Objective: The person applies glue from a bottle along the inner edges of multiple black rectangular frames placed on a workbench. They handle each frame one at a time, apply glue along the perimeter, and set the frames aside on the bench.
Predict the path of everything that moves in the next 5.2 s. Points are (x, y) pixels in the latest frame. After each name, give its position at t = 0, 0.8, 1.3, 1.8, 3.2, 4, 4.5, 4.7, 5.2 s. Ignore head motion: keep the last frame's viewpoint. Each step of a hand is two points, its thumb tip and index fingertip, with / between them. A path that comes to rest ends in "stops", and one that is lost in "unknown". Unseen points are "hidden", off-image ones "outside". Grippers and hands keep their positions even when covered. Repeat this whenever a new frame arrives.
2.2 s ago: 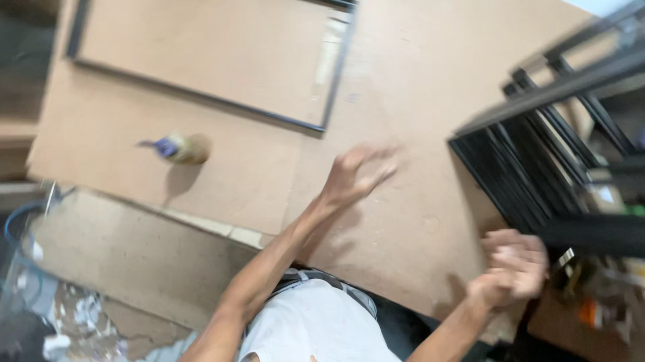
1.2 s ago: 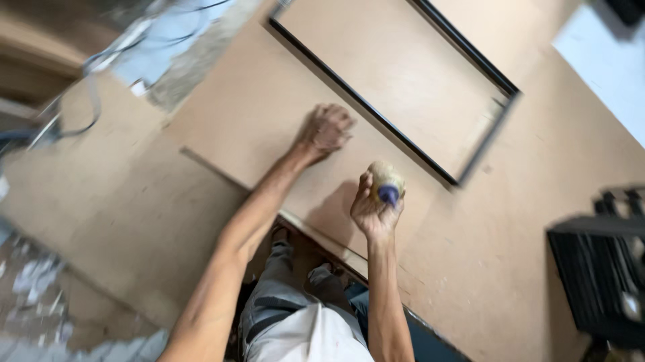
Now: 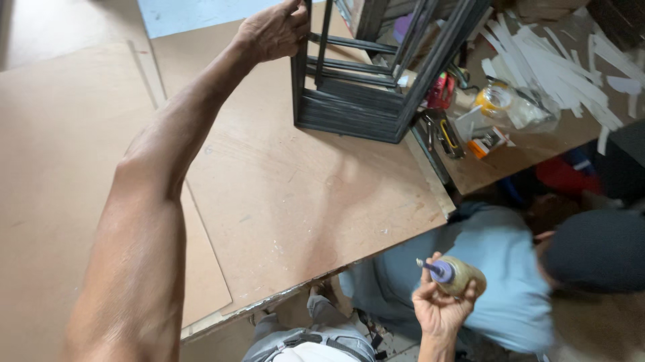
yellow glue bottle with purple nozzle: (458, 277) (301, 256) (106, 232) (25, 289) (53, 302) (66, 274) (34, 225) (21, 202) (11, 239)
black rectangular frame: (368, 45) (171, 211) (180, 245) (154, 246) stops
left hand: (282, 33)/(290, 27) (187, 281)/(197, 268) (194, 299)/(190, 294) (93, 343)/(47, 356) (84, 338)/(58, 347) (80, 339)/(59, 350) (80, 341)/(59, 354) stops
right hand: (471, 283)/(447, 255) (318, 256)/(304, 230) (138, 236)/(133, 205) (62, 289)/(62, 261) (85, 305)/(86, 273) (96, 278)/(90, 249) (72, 227)/(60, 208) (57, 203)/(50, 183) (62, 235)/(29, 217)

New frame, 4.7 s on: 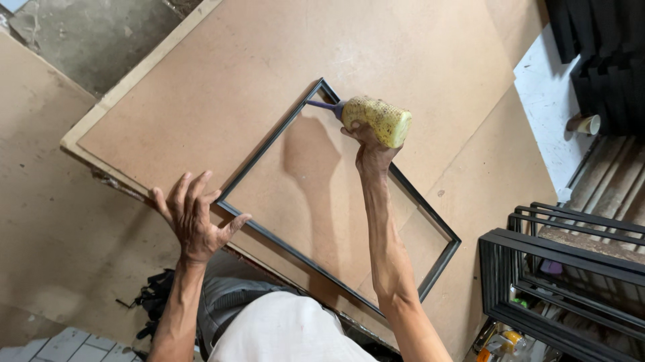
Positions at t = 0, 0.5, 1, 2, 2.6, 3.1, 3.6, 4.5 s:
yellow glue bottle with purple nozzle: (374, 120) (351, 146) (423, 223) (423, 275) outside (398, 302) (273, 190) (377, 278)
left hand: (251, 214)/(218, 194) (248, 212)/(214, 190) (237, 204)/(196, 183) (225, 210)/(183, 178) (198, 207)/(175, 202) (222, 214)/(178, 177) (249, 220)/(201, 179) (268, 237)/(250, 198)
right hand: (362, 122)/(375, 104) (335, 144)/(357, 126) (404, 216)/(435, 209) (415, 268)/(437, 261) (390, 359)/(413, 349) (388, 308)/(396, 291) (262, 209)/(279, 179) (365, 283)/(375, 269)

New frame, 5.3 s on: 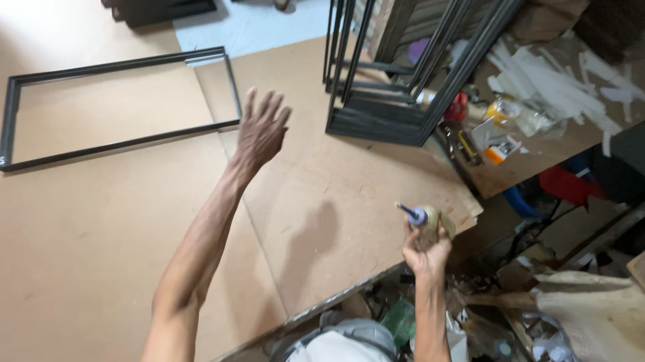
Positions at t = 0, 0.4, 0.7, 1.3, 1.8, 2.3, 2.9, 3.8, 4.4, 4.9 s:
yellow glue bottle with purple nozzle: (431, 222) (507, 283) (513, 262) (351, 191) (178, 221) (134, 260) (123, 297) (92, 210) (124, 222) (246, 174)
black rectangular frame: hidden hidden (393, 42) (218, 233) (193, 247) (180, 254) stops
left hand: (290, 124)/(291, 104) (339, 38)/(336, 40) (331, 85)/(327, 77) (235, 298)/(244, 280) (122, 339)/outside (129, 337)/outside (133, 341)/outside (139, 342)/outside (133, 342)/outside (128, 341)/outside
right hand: (441, 220)/(429, 206) (516, 280)/(509, 266) (524, 259)/(510, 247) (341, 203)/(347, 183) (173, 231)/(176, 224) (135, 271)/(129, 258) (121, 314)/(116, 289) (85, 217)/(83, 205) (121, 233)/(104, 209) (235, 186)/(235, 162)

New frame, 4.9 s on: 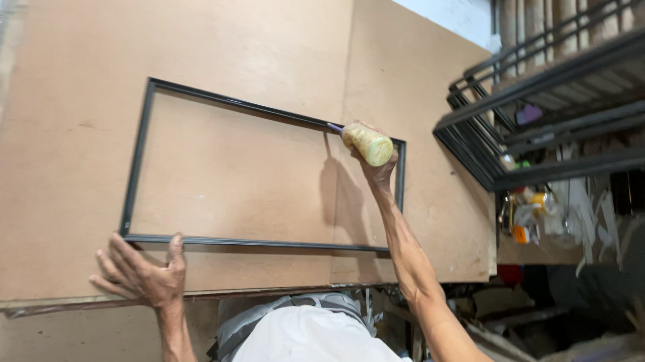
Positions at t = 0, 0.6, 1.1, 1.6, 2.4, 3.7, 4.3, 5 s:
yellow glue bottle with purple nozzle: (367, 144) (409, 157) (409, 246) (415, 269) (225, 196) (443, 237) (472, 304) (502, 350)
black rectangular frame: (268, 173) (268, 173) (268, 173) (268, 173) (268, 173) (261, 176) outside outside
left hand: (177, 231)/(106, 230) (174, 244)/(106, 241) unknown
right hand: (347, 147)/(365, 127) (397, 158)/(413, 140) (397, 244)/(410, 223) (403, 268)/(412, 249) (231, 216)/(218, 190) (434, 239)/(437, 235) (479, 304)/(473, 290) (501, 356)/(503, 352)

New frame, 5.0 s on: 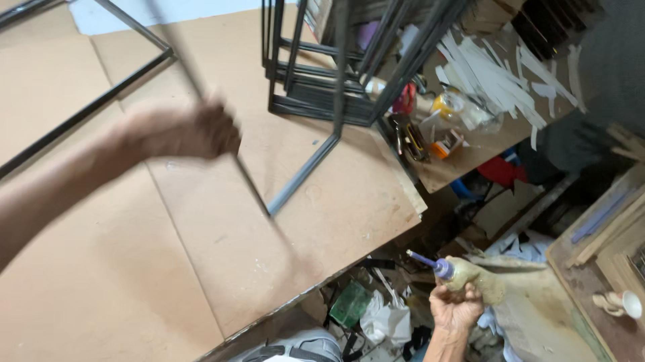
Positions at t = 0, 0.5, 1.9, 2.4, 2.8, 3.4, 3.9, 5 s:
yellow glue bottle with purple nozzle: (470, 279) (309, 180) (7, 316) outside outside outside outside (213, 159)
black rectangular frame: (257, 70) (119, 264) (86, 277) stops
left hand: (217, 127)/(209, 125) (186, 311)/(173, 295) outside outside outside outside outside outside
right hand: (471, 285)/(473, 279) (306, 197)/(293, 169) (13, 334)/outside outside outside outside outside (201, 172)/(202, 144)

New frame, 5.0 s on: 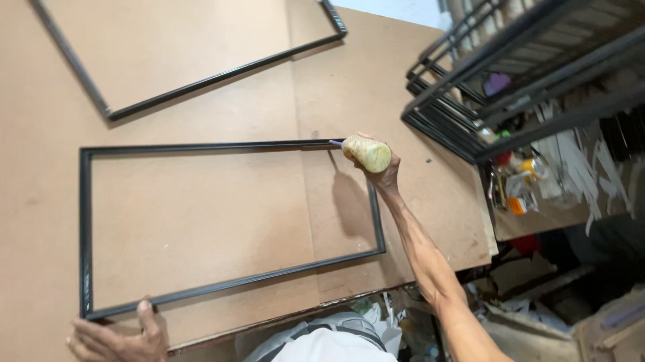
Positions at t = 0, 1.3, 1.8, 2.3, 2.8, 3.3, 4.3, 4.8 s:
yellow glue bottle with purple nozzle: (366, 153) (376, 252) (373, 205) (397, 260) (268, 226) (77, 253) (394, 232) (482, 237)
black rectangular frame: (234, 219) (234, 219) (234, 219) (234, 219) (234, 219) (234, 219) (234, 219) (250, 212)
left hand: (145, 293)/(68, 320) (140, 302)/(63, 318) (142, 301)/(68, 324) (143, 303)/(67, 326) (147, 289)/(72, 314) (179, 294)/(73, 324) (165, 295)/(58, 329) (262, 274)/(249, 232)
right hand: (349, 159)/(362, 137) (367, 253)/(371, 230) (362, 208)/(365, 186) (385, 267)/(386, 243) (278, 245)/(260, 221) (86, 273)/(75, 242) (387, 243)/(386, 232) (478, 239)/(481, 235)

